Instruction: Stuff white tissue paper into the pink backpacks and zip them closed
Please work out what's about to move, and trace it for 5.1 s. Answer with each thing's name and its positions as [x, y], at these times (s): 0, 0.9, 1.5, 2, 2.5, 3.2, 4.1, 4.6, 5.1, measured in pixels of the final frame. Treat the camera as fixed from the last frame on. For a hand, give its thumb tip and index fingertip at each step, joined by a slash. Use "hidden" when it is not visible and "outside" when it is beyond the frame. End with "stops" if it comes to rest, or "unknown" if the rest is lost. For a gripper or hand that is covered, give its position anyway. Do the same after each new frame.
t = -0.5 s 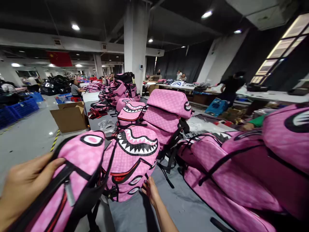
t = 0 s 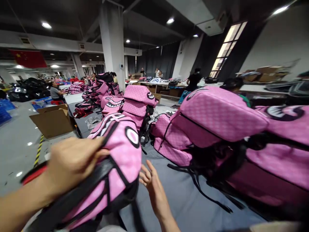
pink shark-mouth backpack: [99, 177] outside [168, 216] [162, 206] [154, 202] [154, 206] [155, 214] [135, 199] [141, 184]
small white packet: hidden hidden hidden hidden hidden outside [173, 203] hidden hidden
left hand: [106, 155]/[105, 144] outside [158, 192]/[157, 196] [156, 191]/[156, 196] [153, 193]/[153, 201] [153, 195]/[152, 202] [163, 193]/[161, 199] [141, 174]/[137, 180] [138, 164]/[137, 169]
right hand: [155, 173]/[147, 161] outside [220, 229]/[217, 217] unknown

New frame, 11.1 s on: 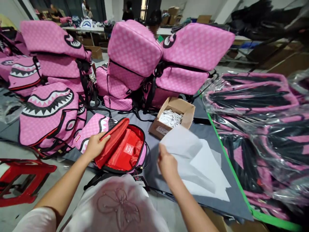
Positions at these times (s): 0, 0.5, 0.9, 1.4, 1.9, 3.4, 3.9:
pink shark-mouth backpack: [112, 143] [96, 139] [92, 135] [91, 136] [92, 134] [97, 134] [100, 136]
white tissue paper sheet: [186, 158] [127, 146] [112, 153] [127, 161] [132, 153] [133, 148] [133, 148]
left hand: [110, 137]/[109, 140] [96, 131]/[98, 136] [93, 129]/[95, 133] [91, 128]/[95, 132] [91, 128]/[96, 131] [94, 128]/[96, 132] [90, 129]/[91, 122]
right hand: [162, 157]/[158, 149] [115, 150]/[113, 149] [115, 154]/[117, 147] [118, 150]/[124, 141] [123, 152]/[126, 143] [118, 158]/[120, 143] [116, 155]/[116, 142]

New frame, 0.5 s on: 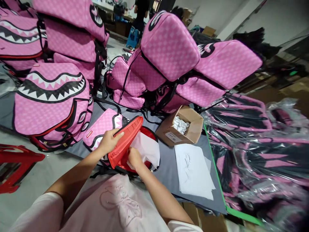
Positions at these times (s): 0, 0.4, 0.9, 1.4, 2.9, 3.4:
pink shark-mouth backpack: [121, 142] [115, 136] [113, 136] [114, 134] [120, 135] [120, 136]
white tissue paper sheet: [145, 150] [138, 159] [144, 164] [146, 156] [146, 151] [144, 150]
left hand: [124, 133]/[122, 137] [117, 129]/[117, 133] [116, 128]/[116, 132] [114, 127]/[117, 130] [117, 128]/[117, 131] [109, 127]/[110, 119]
right hand: [131, 151]/[126, 149] [135, 157]/[135, 150] [129, 150]/[135, 142] [132, 152]/[134, 143] [127, 158]/[129, 142] [125, 155]/[125, 141]

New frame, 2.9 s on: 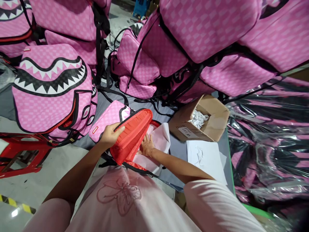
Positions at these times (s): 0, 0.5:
left hand: [125, 128]/[124, 131] [115, 126]/[116, 116]

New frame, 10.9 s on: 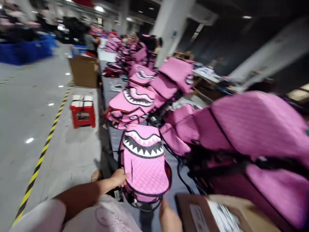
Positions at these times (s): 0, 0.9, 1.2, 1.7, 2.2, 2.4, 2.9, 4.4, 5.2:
pink shark-mouth backpack: [144, 164] [146, 158] [145, 159] [165, 168] [172, 175] [166, 168] [161, 159] [145, 118] [154, 125]
left hand: [132, 174]/[129, 178] [142, 198]/[151, 184] [145, 187]/[152, 181] [162, 156]/[161, 153] [173, 150]/[164, 151] [174, 146]/[165, 147] [171, 135]/[172, 132] [139, 103]/[143, 98] [148, 111]/[153, 109]
right hand: [165, 201]/[162, 202] [176, 159]/[175, 158] [171, 192]/[167, 186] [194, 193]/[189, 180] [207, 176]/[200, 167] [213, 169]/[203, 164] [186, 166]/[184, 173] [146, 137]/[156, 136] [165, 167]/[167, 164]

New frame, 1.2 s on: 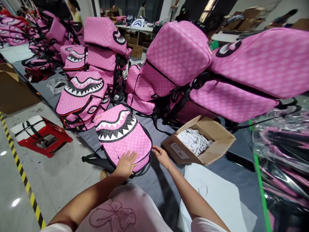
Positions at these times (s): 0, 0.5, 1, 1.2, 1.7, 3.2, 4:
pink shark-mouth backpack: [124, 142] [127, 146] [122, 159] [119, 152] [110, 149] [85, 113] [97, 114]
left hand: [135, 163]/[138, 154] [120, 138]/[123, 133] [113, 133]/[116, 134] [112, 128]/[115, 130] [110, 116]/[115, 109] [71, 100]/[74, 91] [79, 105]/[88, 98]
right hand: [155, 149]/[151, 146] [161, 144]/[156, 136] [155, 130]/[150, 125] [159, 119]/[153, 119] [135, 136]/[140, 141] [104, 128]/[114, 119] [138, 138]/[139, 133]

